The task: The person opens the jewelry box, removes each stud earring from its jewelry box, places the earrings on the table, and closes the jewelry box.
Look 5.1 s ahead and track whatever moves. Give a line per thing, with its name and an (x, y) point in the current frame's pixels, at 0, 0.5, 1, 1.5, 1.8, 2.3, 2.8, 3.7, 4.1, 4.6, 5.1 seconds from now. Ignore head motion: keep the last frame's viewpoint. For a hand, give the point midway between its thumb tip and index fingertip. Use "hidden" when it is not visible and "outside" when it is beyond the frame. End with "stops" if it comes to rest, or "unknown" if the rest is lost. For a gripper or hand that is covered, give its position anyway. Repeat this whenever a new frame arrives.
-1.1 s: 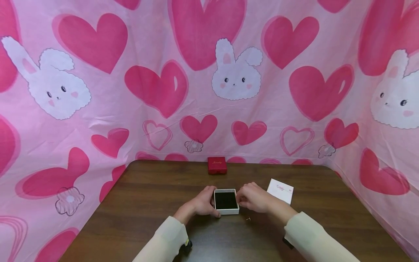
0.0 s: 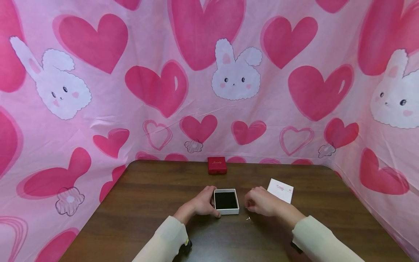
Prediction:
right hand: (248, 211) (252, 216) (253, 218) (253, 219) (254, 220) (256, 220) (256, 217) (255, 201) (257, 194) (262, 188) (268, 190)

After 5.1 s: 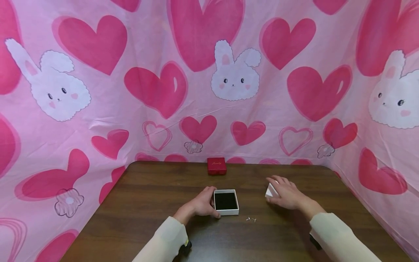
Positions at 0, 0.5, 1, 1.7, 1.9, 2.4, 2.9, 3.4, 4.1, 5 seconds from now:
white jewelry box lid: (272, 191) (274, 191) (273, 191) (268, 191) (267, 192) (263, 192) (258, 193) (252, 193) (249, 192) (244, 194)
right hand: (268, 191) (272, 193) (273, 194) (269, 193) (267, 192) (264, 193) (259, 194) (255, 194) (252, 195) (243, 197)

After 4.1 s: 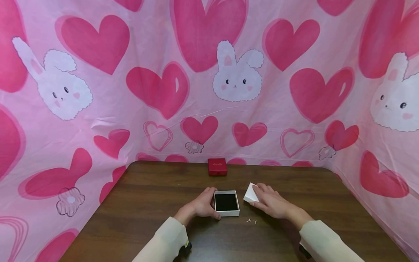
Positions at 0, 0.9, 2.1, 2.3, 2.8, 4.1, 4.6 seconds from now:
white jewelry box base: (227, 204) (226, 204) (226, 204) (225, 204) (223, 205) (225, 213) (226, 215)
white jewelry box lid: (253, 194) (247, 195) (239, 199) (238, 199) (235, 199) (226, 199) (225, 200)
right hand: (253, 197) (244, 198) (236, 204) (235, 204) (231, 203) (223, 201) (221, 203)

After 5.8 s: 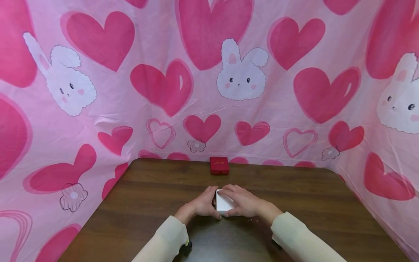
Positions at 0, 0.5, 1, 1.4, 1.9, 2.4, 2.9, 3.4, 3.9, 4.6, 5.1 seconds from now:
white jewelry box lid: (226, 202) (226, 202) (226, 202) (227, 201) (228, 200) (229, 197) (230, 195) (237, 189) (246, 178) (254, 167) (258, 167)
left hand: (221, 205) (222, 205) (222, 206) (221, 206) (221, 203) (223, 201) (224, 196) (228, 194) (229, 194) (226, 186) (225, 176)
right hand: (221, 206) (221, 205) (222, 205) (225, 203) (227, 202) (228, 200) (231, 198) (239, 192) (248, 181) (256, 170) (261, 168)

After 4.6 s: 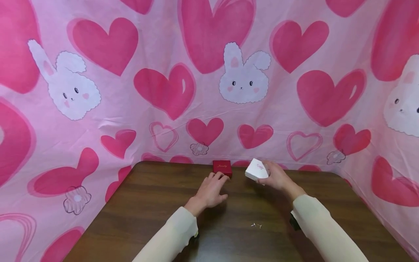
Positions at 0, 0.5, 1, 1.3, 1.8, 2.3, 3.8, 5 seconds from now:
red jewelry box: (222, 168) (222, 168) (222, 168) (222, 168) (222, 168) (225, 169) (223, 172) (227, 186)
left hand: (229, 190) (228, 180) (229, 174) (228, 172) (225, 172) (223, 171) (217, 177) (222, 189)
right hand: (259, 173) (264, 171) (264, 177) (265, 177) (260, 179) (248, 190) (244, 189) (233, 193)

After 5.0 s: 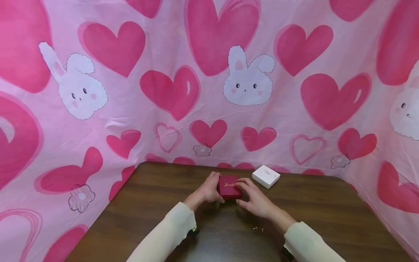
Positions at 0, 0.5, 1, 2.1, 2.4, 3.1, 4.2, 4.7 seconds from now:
red jewelry box: (230, 187) (230, 193) (230, 200) stops
left hand: (224, 190) (223, 197) (224, 203) (223, 206) (224, 206) (224, 207) (225, 210) (225, 210)
right hand: (235, 195) (233, 197) (233, 202) (228, 207) stops

